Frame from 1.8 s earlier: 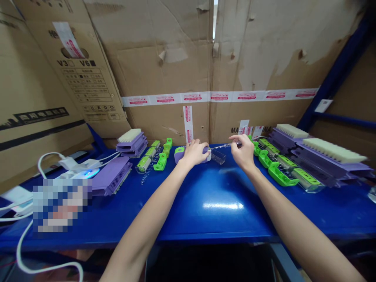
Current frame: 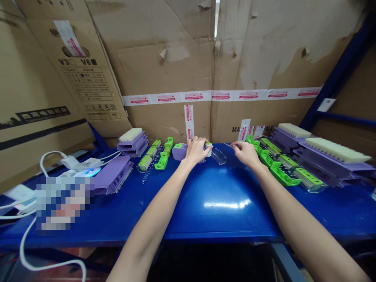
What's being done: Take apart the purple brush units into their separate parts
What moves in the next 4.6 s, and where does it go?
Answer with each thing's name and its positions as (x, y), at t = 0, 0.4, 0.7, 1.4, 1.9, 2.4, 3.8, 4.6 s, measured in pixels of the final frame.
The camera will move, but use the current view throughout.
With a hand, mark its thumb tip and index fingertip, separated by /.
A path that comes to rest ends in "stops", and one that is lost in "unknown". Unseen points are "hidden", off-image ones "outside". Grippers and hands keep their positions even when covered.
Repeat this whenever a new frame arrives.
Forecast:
purple brush housing: (186, 152) (188, 153) (188, 153) (188, 153) (188, 153) (188, 153) (188, 153) (204, 155)
clear plastic cover: (219, 156) (219, 156) (224, 167) (228, 167) (217, 183) (133, 198) hidden (134, 179)
small white insert: (209, 150) (219, 154) hidden hidden hidden (134, 195) hidden (135, 178)
left hand: (212, 145)/(208, 144) (221, 145)/(216, 147) (228, 151)/(219, 155) (234, 175)/(225, 160) (221, 203)/(223, 186) (132, 208)/(135, 199) (165, 171)/(165, 157) (204, 162)/(206, 148)
right hand: (233, 146)/(229, 146) (232, 153)/(229, 152) (233, 154)/(229, 153) (233, 154)/(229, 153) (233, 154)/(229, 153) (233, 154)/(229, 154) (231, 155)/(229, 154) (208, 160)/(212, 138)

